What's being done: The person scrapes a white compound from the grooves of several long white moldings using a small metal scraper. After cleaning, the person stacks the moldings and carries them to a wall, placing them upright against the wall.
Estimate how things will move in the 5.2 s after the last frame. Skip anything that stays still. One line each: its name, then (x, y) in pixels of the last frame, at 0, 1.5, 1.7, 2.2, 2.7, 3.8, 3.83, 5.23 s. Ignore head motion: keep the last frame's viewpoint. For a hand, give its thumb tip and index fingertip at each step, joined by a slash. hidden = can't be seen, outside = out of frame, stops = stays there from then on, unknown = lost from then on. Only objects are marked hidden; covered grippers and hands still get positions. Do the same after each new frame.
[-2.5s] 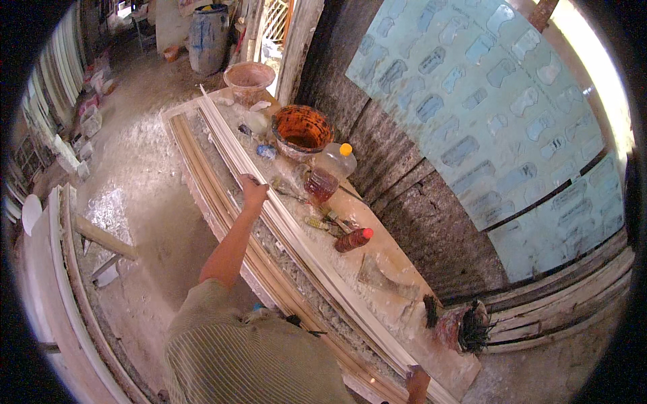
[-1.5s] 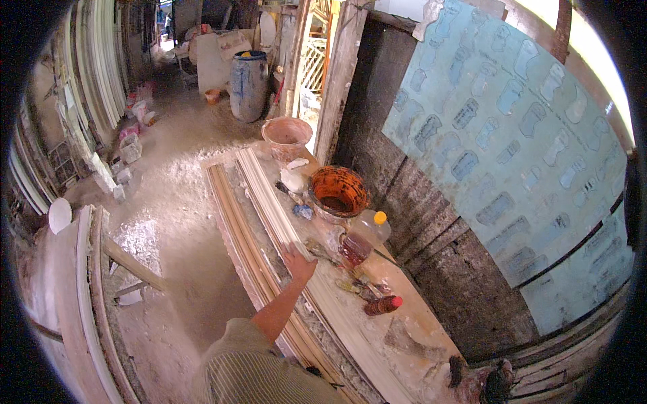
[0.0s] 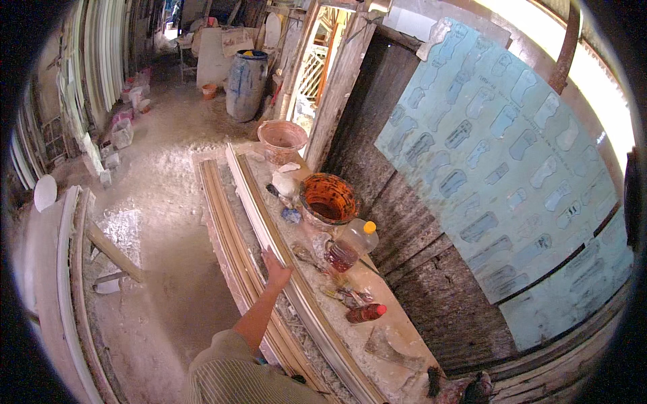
long white molding: (295, 288) (165, 282) (158, 243) (127, 143) (85, 101) (62, 96) (59, 98) hidden
long white molding: (302, 285) (182, 286) (176, 247) (139, 142) (89, 101) (61, 101) (59, 102) hidden
left hand: (292, 267)/(267, 247) (122, 365)/(144, 311) (135, 329)/(158, 322) (100, 201)/(113, 196) (94, 114)/(102, 115) (76, 78)/(70, 79) (72, 80)/(68, 82) unknown
right hand: outside/(407, 396) outside (214, 391)/(223, 388) (151, 293)/(163, 287) (135, 198)/(143, 198) (91, 132)/(94, 131) (89, 132)/(91, 131) (25, 164)/(24, 164)

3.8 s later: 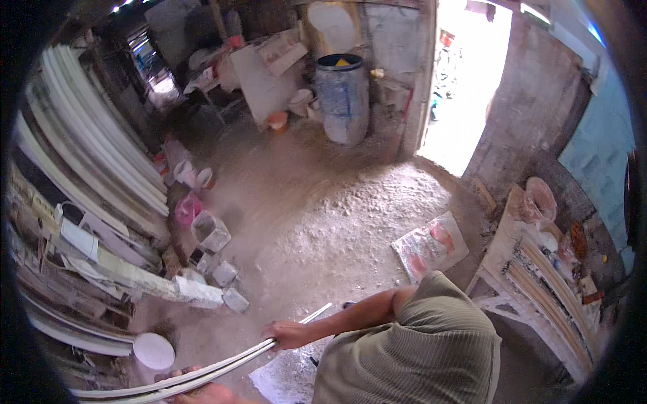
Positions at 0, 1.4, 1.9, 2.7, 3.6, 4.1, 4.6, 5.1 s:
right hand: (273, 348)/(272, 342) outside outside outside unknown

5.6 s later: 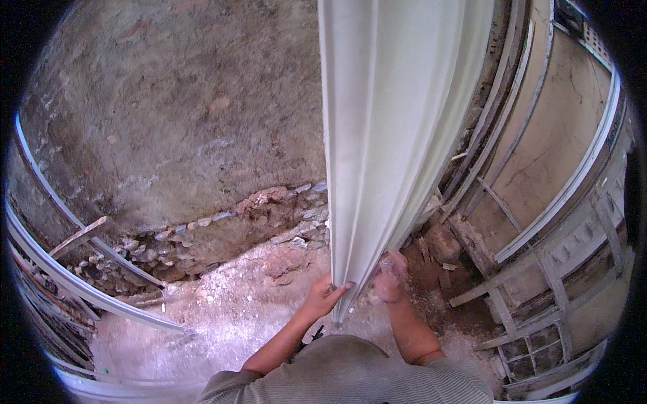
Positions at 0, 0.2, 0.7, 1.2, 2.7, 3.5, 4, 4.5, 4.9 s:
long white molding: (356, 172) (350, 163) (368, 53) (385, 29) (398, 67) (424, 153) (449, 99) (444, 43) (452, 49)
long white molding: (420, 162) (421, 155) (448, 36) outside (481, 63) (469, 52) (455, 42) stops
left hand: (348, 286)/(349, 277) (344, 281)/(343, 272) (346, 272)/(342, 261) (343, 268)/(341, 257) (361, 261)/(359, 247) (397, 245)/(398, 229) (390, 265)/(386, 253) (387, 239)/(383, 222) (399, 232)/(398, 215)
right hand: (383, 259)/(370, 250) (374, 251)/(372, 238) (399, 210)/(398, 212) (460, 89)/(464, 80) (457, 89)/(466, 84) (404, 236)/(407, 221) (435, 193)/(432, 191) (452, 121)/(443, 131) (460, 94)/(448, 100)

